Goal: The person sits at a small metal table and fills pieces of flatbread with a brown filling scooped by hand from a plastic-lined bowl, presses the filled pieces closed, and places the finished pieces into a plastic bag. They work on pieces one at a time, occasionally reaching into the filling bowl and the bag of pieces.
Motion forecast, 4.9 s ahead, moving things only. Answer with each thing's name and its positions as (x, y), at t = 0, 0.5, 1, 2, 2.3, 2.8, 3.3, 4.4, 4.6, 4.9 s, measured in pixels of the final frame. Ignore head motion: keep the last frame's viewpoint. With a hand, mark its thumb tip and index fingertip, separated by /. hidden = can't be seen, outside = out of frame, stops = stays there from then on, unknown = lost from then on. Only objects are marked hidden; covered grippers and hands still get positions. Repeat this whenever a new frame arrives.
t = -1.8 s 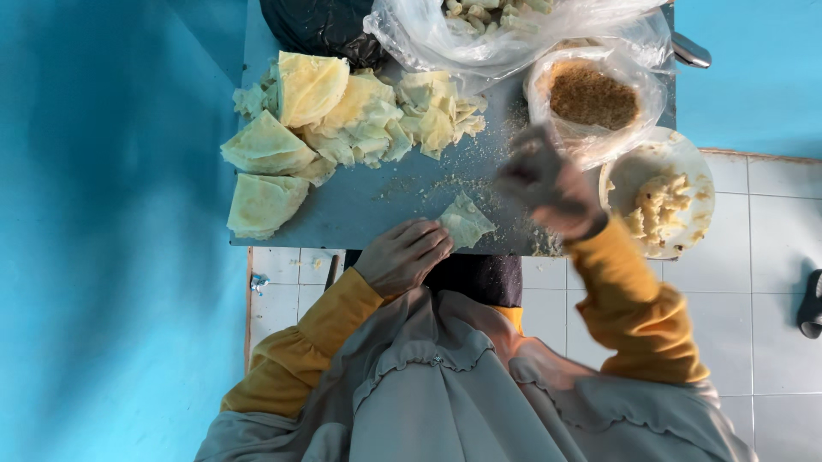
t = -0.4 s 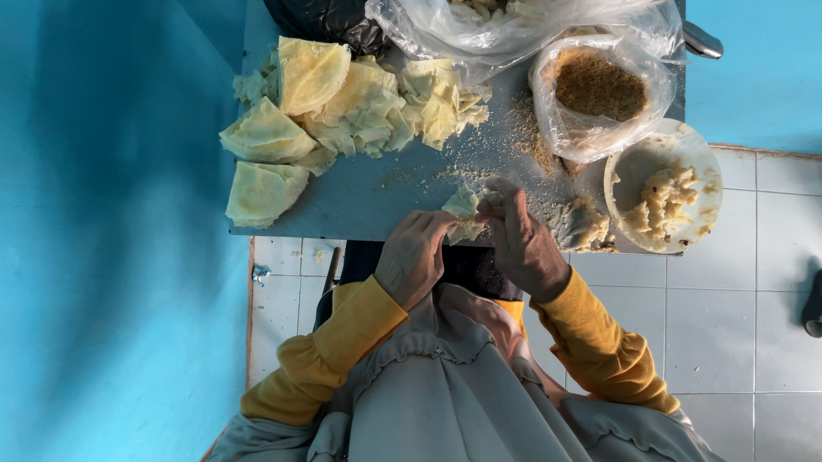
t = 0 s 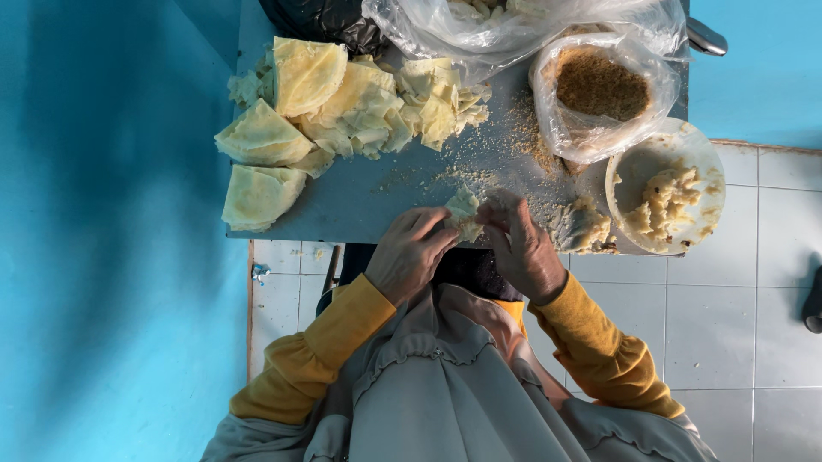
small flatbread wrapper for a filled roll: (464, 214) (463, 215) (463, 209) (465, 202) (464, 203) (464, 199) (465, 205) outside outside outside
small stack of flatbread wedges: (307, 73) (307, 73) (307, 73) (307, 73) (307, 73) (307, 73) (307, 73) (318, 72) (326, 81) (334, 87)
left hand: (450, 244)/(453, 229) (451, 245)/(455, 229) (451, 226)/(456, 217) (448, 220)/(453, 208) (451, 215)/(451, 209) (450, 220)/(453, 205) (453, 241)/(457, 202) (326, 70)/(278, 40) (333, 91)/(300, 48) (306, 97)/(329, 60)
right hand: (489, 227)/(499, 192) (482, 226)/(485, 200) (479, 227)/(475, 186) (472, 216)/(477, 172) (474, 215)/(476, 166) (472, 211)/(474, 173) (474, 239)/(477, 202) (561, 28)/outside (494, 91)/(497, 34) (453, 108)/(463, 45)

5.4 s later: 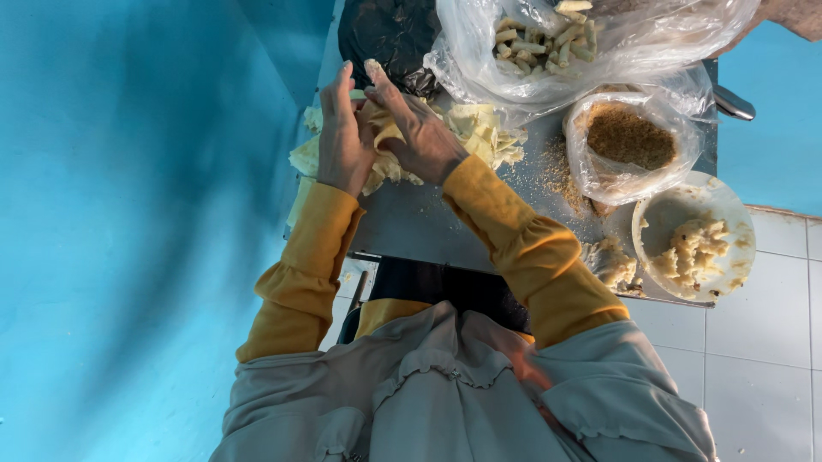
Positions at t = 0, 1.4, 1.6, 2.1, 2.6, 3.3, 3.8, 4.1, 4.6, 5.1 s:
small stack of flatbread wedges: (379, 122) (539, 240) (524, 223) (486, 245) (475, 245) (420, 212) (420, 212) (419, 215) (427, 217) (417, 214)
torn flatbread scrap: hidden hidden hidden hidden hidden (493, 229) (479, 143) hidden hidden hidden
single triangular flatbread wrapper: hidden hidden hidden hidden hidden hidden hidden hidden (518, 204) (506, 248)
left hand: (370, 117)/(349, 55) (422, 192)/(438, 174) (423, 203)/(459, 179) (440, 220)/(478, 203) (464, 238)/(464, 213) (486, 235)/(487, 229) (393, 220)/(391, 203) (412, 221)/(396, 193) (429, 226)/(424, 201) (479, 282)/(485, 267)
right hand: (370, 142)/(364, 51) (547, 237)/(565, 188) (543, 221)/(567, 175) (502, 242)/(524, 172) (495, 231)/(516, 182) (506, 235)/(512, 194) (453, 184)/(452, 142) (427, 220)/(431, 178) (526, 225)/(537, 200) (633, 294)/(611, 254)

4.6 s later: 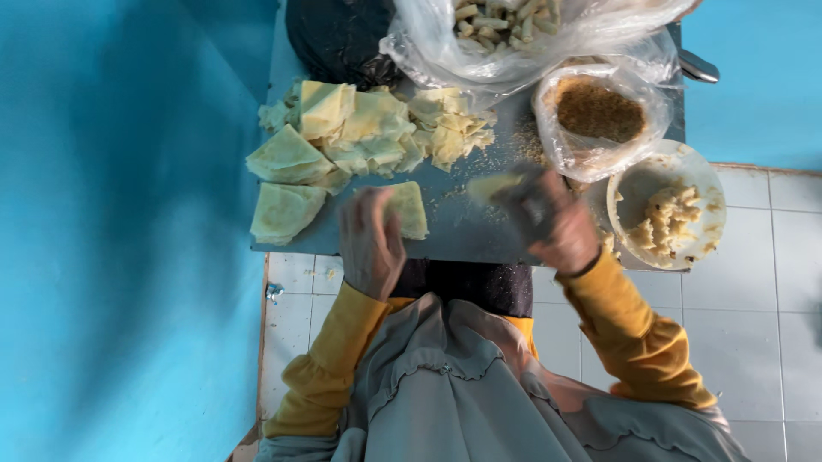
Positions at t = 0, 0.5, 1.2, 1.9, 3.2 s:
single triangular flatbread wrapper: (493, 189) (485, 234) stops
left hand: (405, 219)/(398, 194) (462, 269)/(467, 254) (460, 268)/(470, 246) (460, 268)/(473, 246) (462, 243)/(455, 238)
right hand: (504, 208)/(512, 182) (613, 266)/(589, 229) (567, 246)/(531, 234) (518, 224)/(508, 211) (526, 190)/(533, 180)

